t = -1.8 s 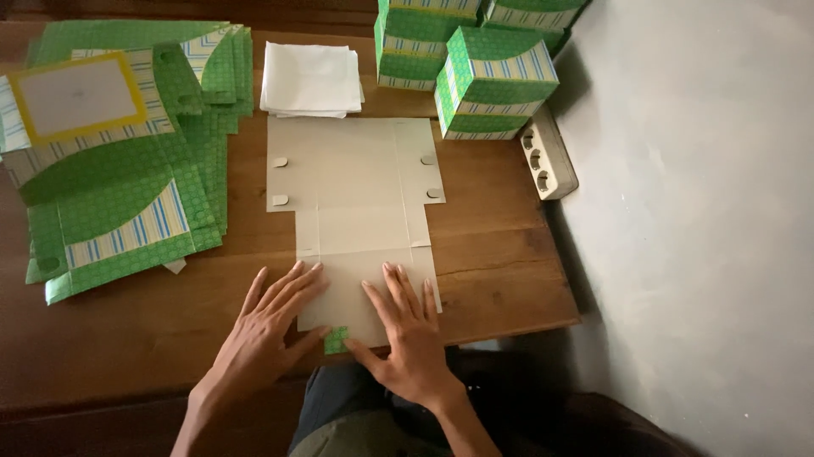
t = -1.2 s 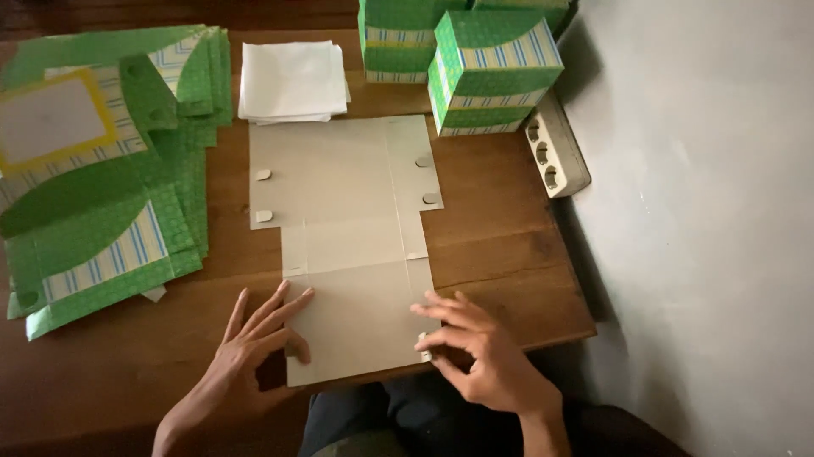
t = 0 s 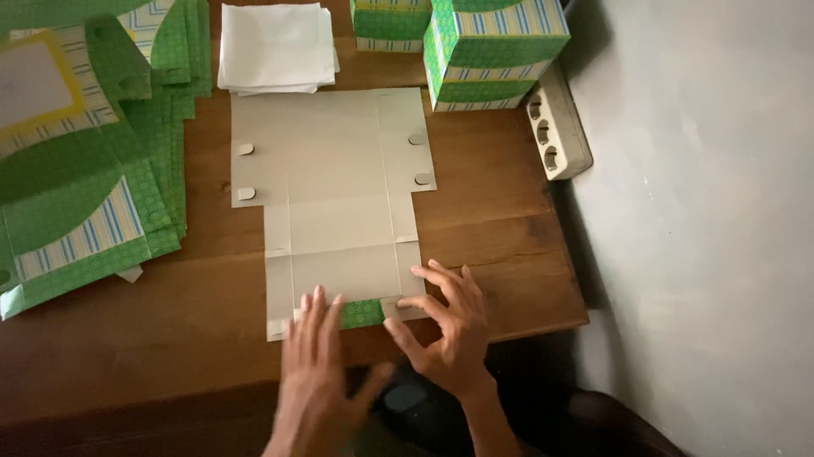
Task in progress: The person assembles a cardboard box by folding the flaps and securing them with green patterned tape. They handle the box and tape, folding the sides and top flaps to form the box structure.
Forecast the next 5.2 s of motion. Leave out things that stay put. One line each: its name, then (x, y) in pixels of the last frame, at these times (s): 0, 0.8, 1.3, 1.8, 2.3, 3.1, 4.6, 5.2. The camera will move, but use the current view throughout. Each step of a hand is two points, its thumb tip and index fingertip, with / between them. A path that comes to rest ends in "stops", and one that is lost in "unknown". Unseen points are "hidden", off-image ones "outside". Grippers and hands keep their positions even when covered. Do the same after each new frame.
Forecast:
flat green patterned cardboard box blank: (341, 223) (334, 224) (333, 227) (333, 227) (334, 227) (332, 227) stops
left hand: (389, 368)/(344, 301) (408, 380)/(379, 312) (408, 380)/(377, 312) (409, 381)/(378, 313) (408, 382)/(378, 313) (408, 383)/(377, 314) (293, 338)/(278, 298) (291, 313)/(282, 283)
right hand: (388, 318)/(399, 309) (397, 298)/(407, 260) (393, 308)/(404, 259) (393, 310)/(399, 270) (387, 294)/(395, 261) (395, 302)/(396, 256) (321, 324)/(332, 270) (309, 333)/(332, 269)

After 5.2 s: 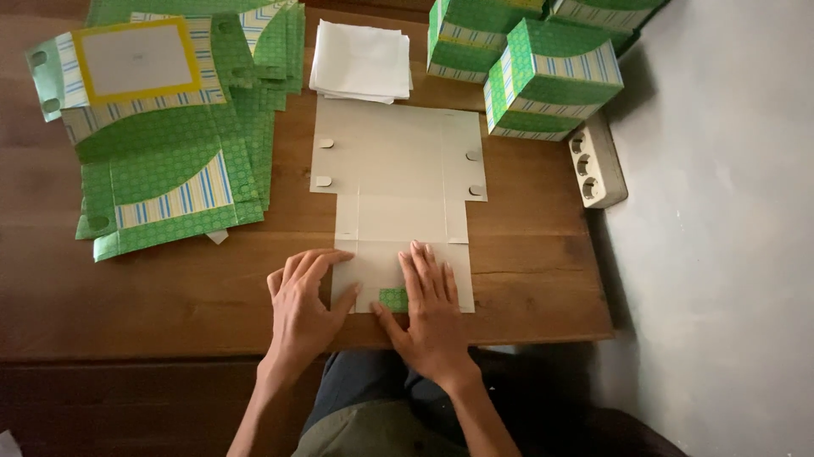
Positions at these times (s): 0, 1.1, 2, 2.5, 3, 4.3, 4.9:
left hand: (356, 288)/(350, 260) (358, 306)/(358, 259) (369, 323)/(358, 258) (369, 329)/(355, 284) (343, 323)/(354, 336) (379, 325)/(375, 310) (389, 344)/(385, 320)
right hand: (376, 304)/(400, 251) (376, 306)/(402, 252) (375, 307)/(402, 253) (460, 316)/(468, 304) (477, 324)/(474, 329) (474, 316)/(468, 314) (488, 313)/(480, 298)

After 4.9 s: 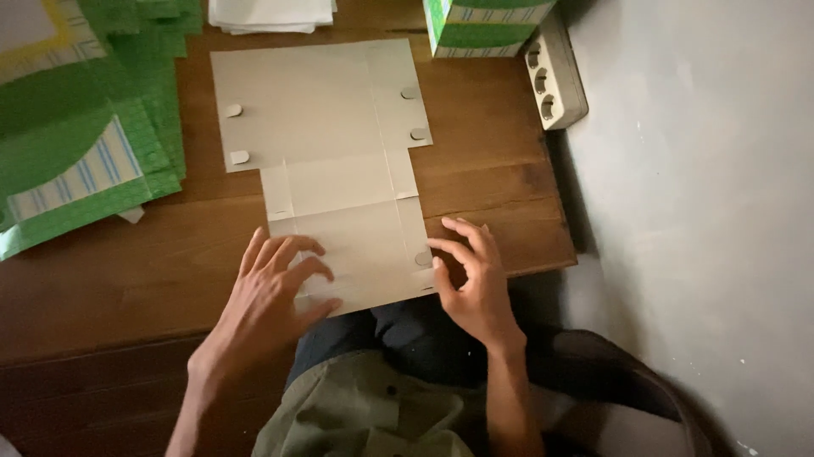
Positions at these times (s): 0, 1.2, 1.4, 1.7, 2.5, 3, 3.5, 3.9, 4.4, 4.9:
left hand: (338, 305)/(330, 281) (377, 216)/(370, 191) (379, 217)/(369, 193) (380, 219)/(371, 194) (376, 218)/(368, 195) stops
right hand: (436, 260)/(429, 245) (389, 193)/(380, 165) (386, 192)/(378, 167) (388, 198)/(383, 176) (391, 264)/(355, 136) (382, 212)/(371, 158) (384, 209)/(370, 126) (385, 251)/(359, 112) (391, 251)/(353, 119) (381, 220)/(365, 109)

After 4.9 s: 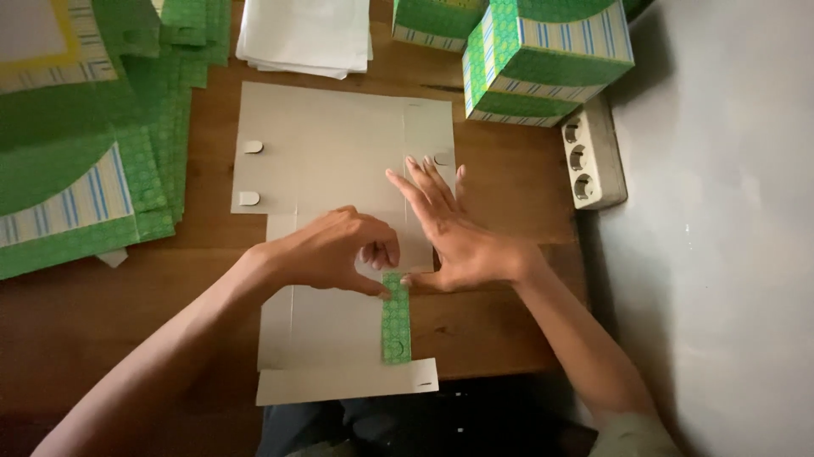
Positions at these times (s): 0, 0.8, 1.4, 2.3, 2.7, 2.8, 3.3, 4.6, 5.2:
left hand: (385, 300)/(388, 266) (317, 378)/(249, 322) (300, 341)/(306, 327) (302, 303)/(288, 266) (302, 341)/(310, 265) (296, 352)/(311, 263) (293, 376)/(326, 256) (310, 288)/(328, 205) (303, 337)/(338, 221)
right hand: (394, 298)/(392, 173) (361, 328)/(307, 273) (337, 332)/(313, 274) (339, 329)/(320, 278) stops

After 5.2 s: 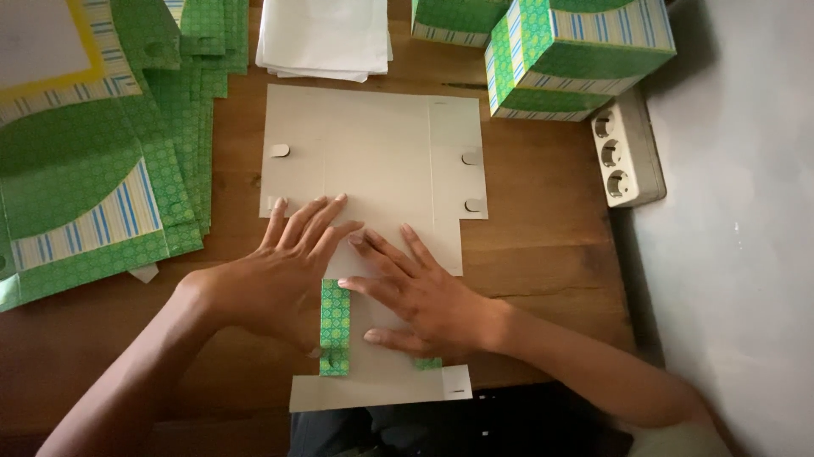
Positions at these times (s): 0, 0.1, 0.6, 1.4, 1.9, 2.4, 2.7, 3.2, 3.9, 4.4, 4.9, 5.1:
flat green patterned cardboard box blank: (375, 245) (375, 245) (375, 246) (375, 251) (385, 275) (352, 280) (356, 292) (372, 299) stops
left hand: (328, 347)/(359, 228) (325, 357)/(358, 226) (338, 319)/(355, 214) (320, 345)/(319, 337) (256, 199)/(283, 181) (325, 190)/(291, 119) (394, 281)/(401, 210) (408, 285)/(387, 208) (365, 252)/(339, 170) (368, 241)/(338, 188) (386, 250)/(361, 185) (385, 250)/(364, 186)
right hand: (366, 337)/(345, 285) (366, 336)/(345, 283) (366, 336)/(345, 284) (461, 307)/(459, 306) (509, 212)/(477, 175) (429, 226)/(437, 220) (432, 225)/(453, 236) (444, 213)/(436, 198) (432, 225)/(430, 189) (424, 225)/(420, 193) (426, 219)/(422, 185) (423, 218)/(430, 211)

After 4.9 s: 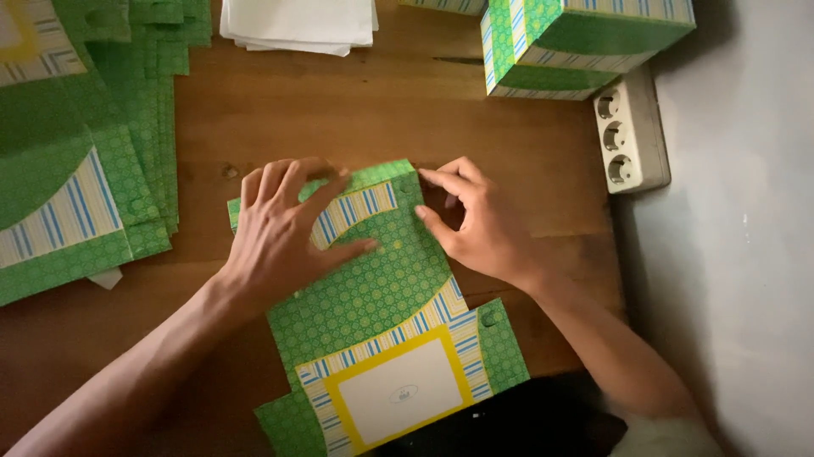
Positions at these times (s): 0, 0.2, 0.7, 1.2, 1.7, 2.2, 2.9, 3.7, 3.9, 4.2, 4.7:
left hand: (376, 247)/(347, 176) (375, 247)/(350, 177) (389, 285)/(383, 200) (384, 291)/(397, 215) (390, 288)/(397, 212) (388, 289)/(397, 211) (389, 289)/(397, 230) stops
right hand: (419, 213)/(415, 175) (416, 212)/(423, 204) (416, 213)/(405, 219) (423, 181)/(416, 163) (412, 190)/(407, 152) (416, 260)/(402, 144) (415, 186)/(404, 150) (417, 266)/(400, 144) (414, 260)/(400, 144) (410, 222)/(400, 147) (409, 217)/(401, 148)

